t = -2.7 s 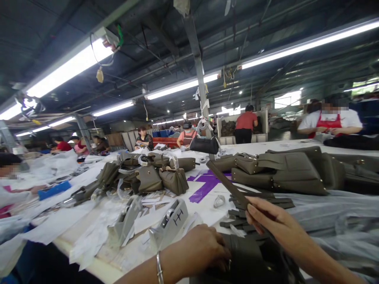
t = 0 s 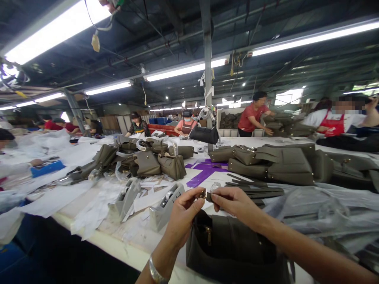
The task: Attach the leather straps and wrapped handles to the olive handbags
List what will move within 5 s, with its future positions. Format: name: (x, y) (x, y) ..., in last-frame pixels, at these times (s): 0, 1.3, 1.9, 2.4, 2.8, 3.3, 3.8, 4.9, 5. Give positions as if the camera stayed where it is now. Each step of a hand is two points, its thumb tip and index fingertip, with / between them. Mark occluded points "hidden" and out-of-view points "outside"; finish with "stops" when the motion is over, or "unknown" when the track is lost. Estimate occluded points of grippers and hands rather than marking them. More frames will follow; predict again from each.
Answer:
olive leather strap with white wrapping: (216, 197) (215, 200) (214, 201) (215, 199) (232, 195) (263, 184) (274, 184) (260, 195) (257, 197)
left hand: (204, 200)/(203, 190) (205, 199)/(203, 188) (218, 211)/(219, 205) (216, 205)/(217, 194) (230, 210)/(229, 197) (233, 205)/(233, 195) (234, 208)/(235, 197) (237, 205)/(239, 196) (237, 205)/(238, 196)
right hand: (210, 196)/(215, 210) (219, 192)/(211, 180) (217, 196)/(210, 180) (221, 204)/(211, 191) (221, 193)/(211, 194) (264, 180)/(253, 174) (268, 180)/(262, 183) (246, 202)/(241, 204) (247, 202)/(242, 205)

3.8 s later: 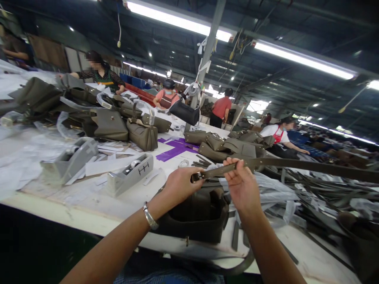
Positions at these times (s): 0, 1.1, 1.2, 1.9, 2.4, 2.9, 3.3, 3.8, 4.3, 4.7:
olive leather handbag: (191, 215) (191, 215) (191, 215) (191, 215) (191, 215) (191, 215) (191, 215) (199, 215) (197, 218) (193, 213)
olive leather strap with white wrapping: (243, 165) (227, 173) (224, 174) (236, 186) (224, 170) (214, 178) (216, 178) (205, 179) (188, 182) (191, 180)
left hand: (202, 181)/(205, 173) (206, 178)/(209, 172) (207, 178)/(208, 172) (202, 183)/(205, 177) (201, 185)/(203, 176) (196, 179)/(195, 174) (195, 180)/(193, 173) (198, 183)/(198, 176) (191, 185)/(189, 182) (164, 175)/(167, 172)
right hand: (240, 161)/(234, 163) (215, 177)/(209, 179) (216, 177)/(210, 179) (207, 185)/(202, 183) (246, 163)/(241, 163) (230, 176)/(231, 186) (229, 173)/(230, 184) (215, 173)/(213, 176) (192, 188)/(194, 182) (199, 185)/(199, 176)

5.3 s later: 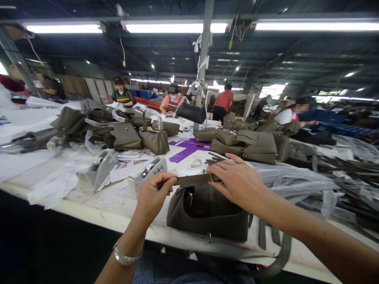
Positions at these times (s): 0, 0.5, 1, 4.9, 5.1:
olive leather strap with white wrapping: (194, 180) (208, 167) (204, 172) (171, 195) (173, 203)
left hand: (176, 178)/(177, 178) (209, 191)/(209, 178) (191, 187)/(190, 179) (135, 202)/(136, 199) (144, 203)/(143, 194)
right hand: (211, 180)/(207, 173) (206, 158)/(206, 167) (207, 166)/(213, 178) unknown

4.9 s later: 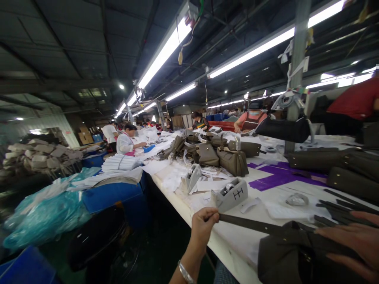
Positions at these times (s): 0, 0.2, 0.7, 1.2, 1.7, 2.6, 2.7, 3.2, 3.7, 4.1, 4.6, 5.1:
olive leather handbag: hidden (324, 277) outside outside outside outside outside outside outside outside outside (347, 277)
olive leather strap with white wrapping: (261, 226) (268, 235) outside outside outside outside outside outside outside outside outside (295, 184)
left hand: (223, 215)/(222, 213) (232, 219)/(229, 210) (317, 225)/(316, 241) (324, 231)/(319, 241) outside outside outside outside (350, 252)/(362, 254) outside/(345, 261) outside/(343, 279) (324, 243)/(313, 242)

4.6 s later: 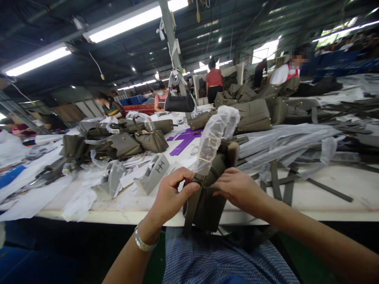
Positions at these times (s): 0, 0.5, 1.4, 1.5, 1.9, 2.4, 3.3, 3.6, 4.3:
olive leather handbag: (210, 189) (201, 182) (201, 180) (202, 180) (202, 178) (199, 179) (200, 181) (200, 182) (194, 178)
olive leather strap with white wrapping: (216, 130) (177, 142) (185, 142) (183, 144) (184, 143) (183, 143) stops
hand tool with cream handle: hidden hidden hidden hidden hidden hidden (245, 173) (245, 190) (220, 192)
left hand: (199, 184)/(195, 186) (194, 171)/(192, 173) (208, 180)/(207, 175) (204, 176)/(204, 175) (206, 179)/(205, 174) (205, 176)/(204, 175) stops
right hand: (214, 190)/(213, 193) (216, 183)/(213, 178) (212, 187)/(210, 189) (211, 189)/(210, 190) (211, 185)/(210, 189) (212, 184)/(213, 185) (238, 170)/(237, 170) (228, 187)/(222, 186) (211, 193)/(206, 191)

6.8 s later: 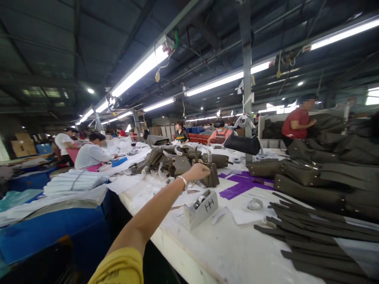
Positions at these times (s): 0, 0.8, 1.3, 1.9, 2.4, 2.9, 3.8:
olive leather handbag: (335, 188) (335, 188) outside (325, 209) (293, 255) (274, 238) (287, 265)
left hand: (213, 172)/(211, 171) (326, 209)/(321, 205) outside (306, 166)/(298, 166) (324, 254)/(325, 240) (278, 279)/(278, 279) (293, 277)/(302, 232)

